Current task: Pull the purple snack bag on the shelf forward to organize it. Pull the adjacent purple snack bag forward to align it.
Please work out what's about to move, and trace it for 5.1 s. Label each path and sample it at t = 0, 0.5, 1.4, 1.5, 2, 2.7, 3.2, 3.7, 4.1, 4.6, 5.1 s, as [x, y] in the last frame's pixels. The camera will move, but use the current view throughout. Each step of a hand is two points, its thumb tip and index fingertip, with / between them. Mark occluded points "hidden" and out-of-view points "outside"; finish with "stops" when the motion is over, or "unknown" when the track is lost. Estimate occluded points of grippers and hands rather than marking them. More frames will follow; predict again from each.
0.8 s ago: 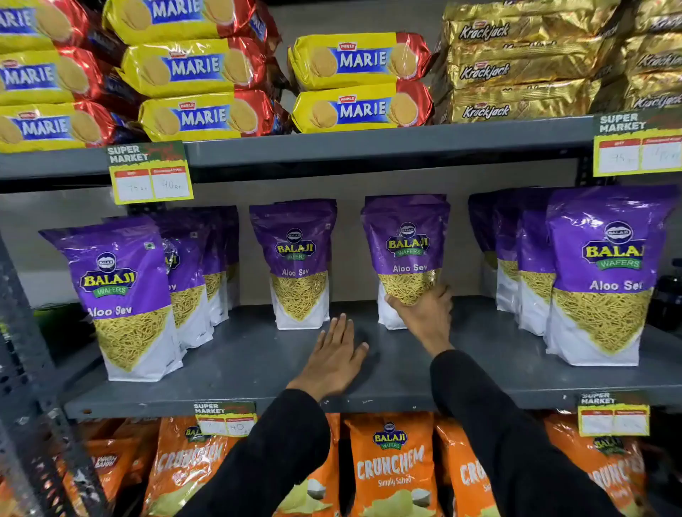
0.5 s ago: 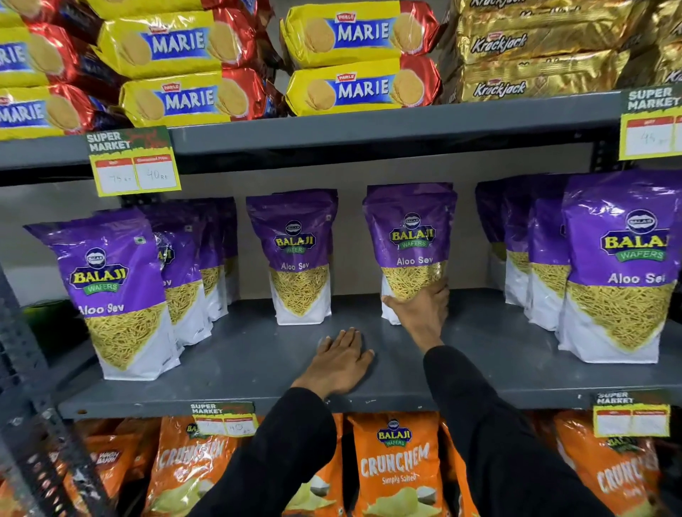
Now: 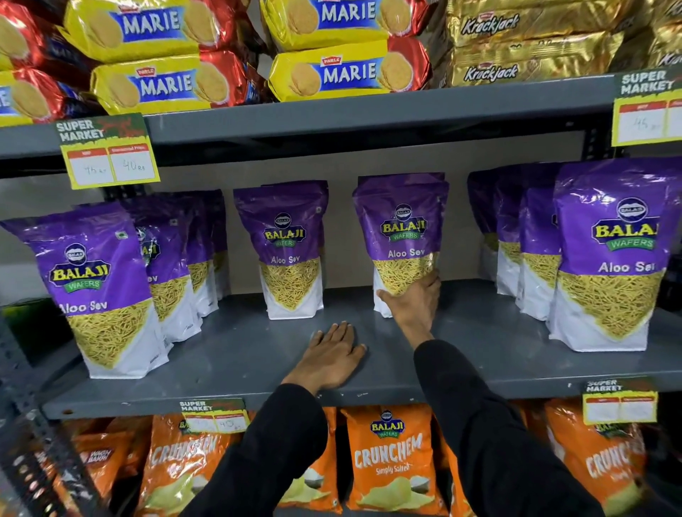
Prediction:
purple Aloo Sev snack bag: [403, 249] [410, 259] [422, 268] stops
purple Aloo Sev snack bag: [286, 253] [286, 253] [286, 253] [286, 253] [286, 253] [286, 253] [289, 252] [288, 254] [282, 266] [268, 283] [263, 289]
left hand: [363, 344]/[350, 322] [363, 345]/[350, 324] [363, 345]/[350, 324] [363, 345]/[350, 323] [363, 346]/[350, 325] [246, 345]/[246, 328] [230, 349]/[230, 339] [228, 347]/[230, 328] stops
right hand: [377, 295]/[438, 276] [380, 308]/[451, 289] [387, 325]/[464, 302] [388, 325]/[463, 301] [384, 325]/[459, 298] [274, 315]/[320, 290] [253, 294]/[322, 277] [255, 301]/[319, 280] [245, 315]/[314, 291] [228, 344]/[309, 314] [222, 355]/[306, 322]

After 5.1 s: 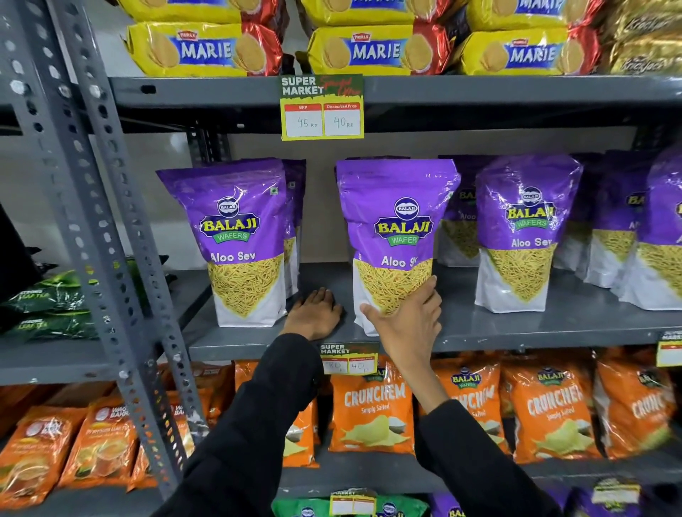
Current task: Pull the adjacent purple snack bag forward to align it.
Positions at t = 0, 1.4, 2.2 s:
right hand: [361, 304]/[435, 277] [356, 294]/[422, 268] [360, 293]/[425, 269]

